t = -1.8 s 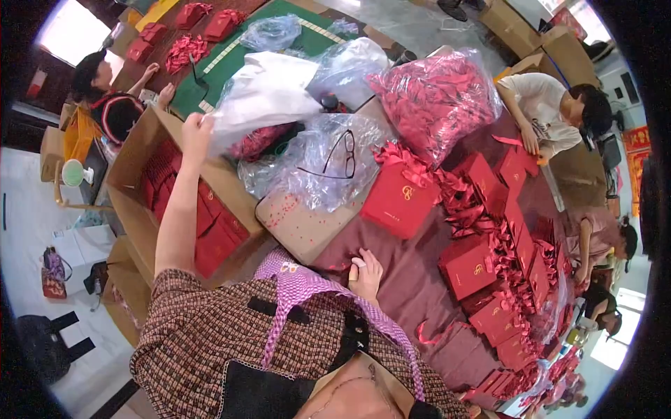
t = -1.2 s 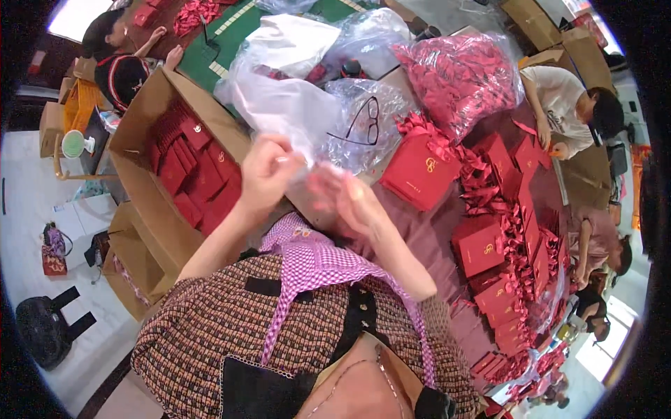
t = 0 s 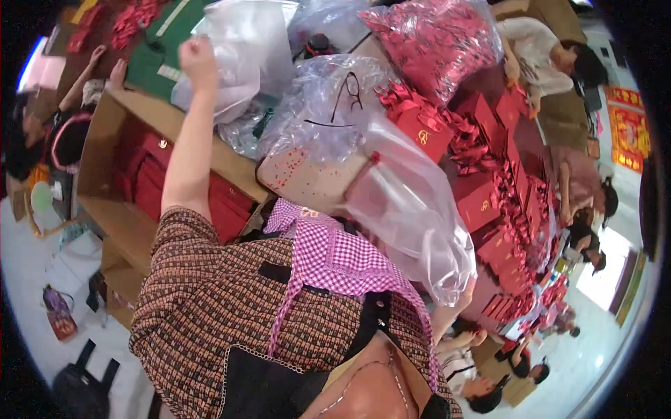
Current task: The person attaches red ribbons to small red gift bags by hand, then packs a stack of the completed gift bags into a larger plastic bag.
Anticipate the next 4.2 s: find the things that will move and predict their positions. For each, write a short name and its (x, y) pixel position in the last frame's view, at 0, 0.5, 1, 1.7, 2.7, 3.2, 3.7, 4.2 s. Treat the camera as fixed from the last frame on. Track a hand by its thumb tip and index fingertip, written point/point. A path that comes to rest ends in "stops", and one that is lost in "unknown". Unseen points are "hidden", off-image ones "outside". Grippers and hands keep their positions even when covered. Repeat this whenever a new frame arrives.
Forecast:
clear plastic bag: (411, 209) (412, 248) (450, 245) (415, 247) (415, 232) (413, 243) (426, 246) (427, 242)
whitish stack of flat plastic bags: (246, 50) (253, 28) stops
left hand: (205, 40)/(199, 47) (227, 75)/(227, 67) (370, 212)/(374, 218) (406, 235)/(408, 236) (390, 231)/(402, 227) (389, 221)/(388, 215) (431, 257)/(432, 249) (431, 261)/(429, 259)
right hand: (470, 278)/(465, 268) (453, 292)/(451, 281) (447, 285)/(446, 280) (457, 262)/(449, 250) (437, 274)/(417, 263) (444, 274)/(441, 270) (444, 264)/(438, 263) (444, 262)/(432, 261)

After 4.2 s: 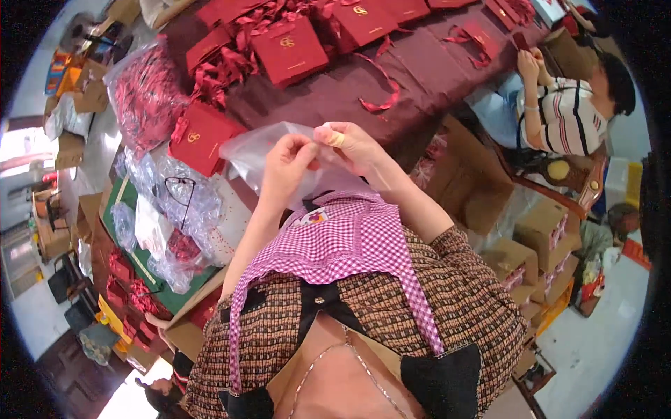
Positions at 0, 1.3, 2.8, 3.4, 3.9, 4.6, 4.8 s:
clear plastic bag: (275, 155) (301, 156) (336, 88) (300, 114) (323, 123) (307, 155) (298, 155)
left hand: (313, 146)/(315, 146) (237, 141)/(242, 137) (304, 130)/(306, 121) (228, 138)/(233, 130) (273, 149)/(275, 140) (267, 169)/(264, 164) (252, 157)/(251, 158)
right hand: (318, 126)/(320, 141) (365, 158)/(362, 145) (374, 105)/(385, 105) (380, 78)/(377, 76) (305, 132)/(297, 125) (324, 140)/(327, 133) (326, 151)/(327, 148)

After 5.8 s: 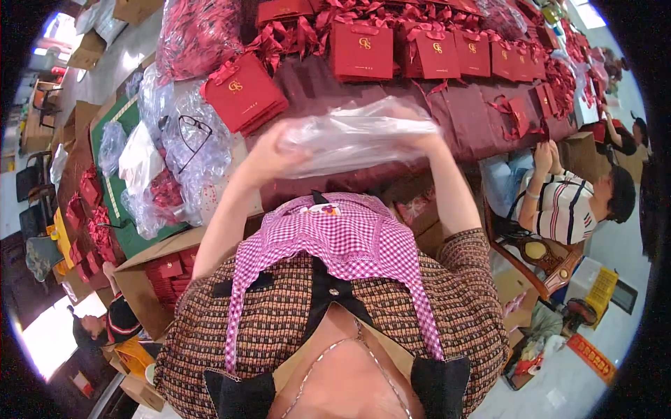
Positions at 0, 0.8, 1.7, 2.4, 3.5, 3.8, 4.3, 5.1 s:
clear plastic bag: (351, 136) (363, 131) (341, 145) (325, 147) (339, 141) stops
stack of red gift bags: (436, 54) (436, 54) (436, 54) (436, 54) (436, 54) (436, 54) (469, 52) (472, 63)
left hand: (303, 150)/(301, 129) (288, 110)/(294, 101) (290, 147)/(267, 119) (256, 150)/(247, 127) (376, 116)/(378, 98) (435, 86)/(439, 69) (420, 70)/(421, 43) (410, 70)/(408, 45)
right hand: (381, 129)/(378, 115) (404, 157)/(396, 136) (322, 156)/(314, 146) (370, 187)/(344, 172) (409, 27)/(410, 21) (485, 62)/(491, 65) (474, 68)/(471, 74) (471, 82)/(471, 85)

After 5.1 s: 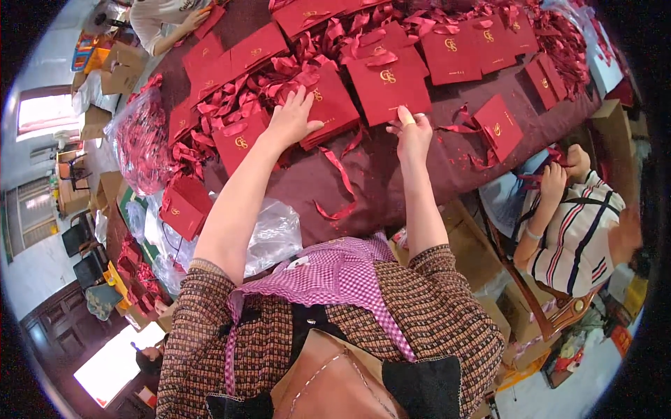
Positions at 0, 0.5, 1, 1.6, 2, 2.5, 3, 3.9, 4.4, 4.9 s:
stack of red gift bags: (327, 105) (327, 105) (327, 105) (324, 104) (323, 103) (331, 104) (330, 134) (319, 173) (280, 206) (279, 241)
stack of red gift bags: (390, 84) (380, 54) stops
right hand: (403, 107)/(405, 110) (408, 77)/(407, 79) (353, 140)/(349, 133) (334, 116)/(335, 118) (326, 110)/(331, 108) (343, 112)/(362, 99) (361, 138)/(361, 124) (345, 187)/(370, 166) (265, 253)/(289, 231) (262, 290)/(243, 225)

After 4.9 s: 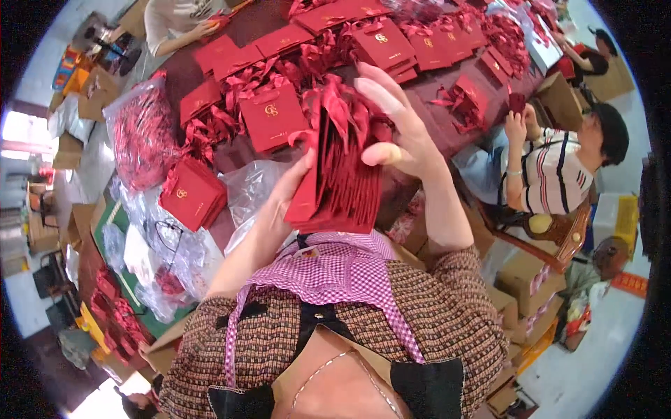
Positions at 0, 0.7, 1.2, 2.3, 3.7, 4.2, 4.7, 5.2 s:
clear plastic bag: (255, 197) (255, 197) (255, 197) (255, 197) (255, 197) (255, 197) (255, 197) (283, 208)
stack of red gift bags: (338, 168) (318, 179) (318, 166) (406, 112) (425, 172) (387, 172) (414, 169) (421, 148)
loose red ribbon: (360, 172) (360, 172) (360, 172) (360, 172) (356, 134) (342, 156) (334, 148) (300, 150)
left hand: (316, 148)/(340, 144) (297, 171)/(313, 168) (288, 154)/(303, 152) (389, 124)/(390, 103) (352, 100)/(351, 94) (367, 121)/(368, 134) (307, 138)/(299, 128) (253, 205)/(257, 204)
right hand: (364, 165)/(360, 86) (386, 124)/(371, 84) (381, 116)/(374, 122) (440, 129)/(435, 113) (442, 180)/(428, 171) (417, 182)/(401, 175) (433, 181)/(419, 170) (435, 163)/(422, 150)

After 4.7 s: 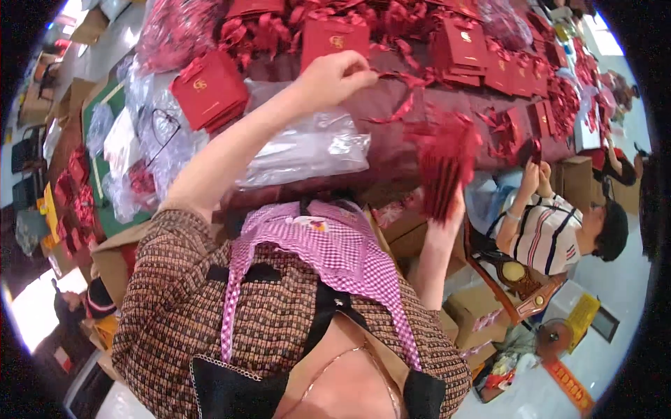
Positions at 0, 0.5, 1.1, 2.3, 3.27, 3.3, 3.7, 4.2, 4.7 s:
clear plastic bag: (304, 145) (309, 140) (318, 170) (321, 140) (341, 134) (342, 134) (337, 126) (321, 132) (309, 135)
stack of red gift bags: (446, 162) (462, 147) (308, 125) (337, 154) (346, 154) (344, 152) (346, 137) (327, 135) (310, 123)
loose red ribbon: (401, 103) (364, 90) stops
left hand: (373, 82)/(365, 69) (273, 126)/(276, 127) (276, 114)/(295, 113) (273, 129)/(271, 126) (306, 178)/(308, 171) (307, 174)/(309, 168) (300, 185)/(304, 189) (268, 156)/(275, 158) (272, 161)/(278, 169)
right hand: (459, 182)/(449, 166) (470, 167)/(461, 150) (348, 97)/(331, 118) (338, 140)/(341, 122) (354, 146)/(344, 145) (352, 145)/(342, 144) (352, 121)/(346, 115) (347, 129)/(348, 125) (328, 114)/(324, 110)

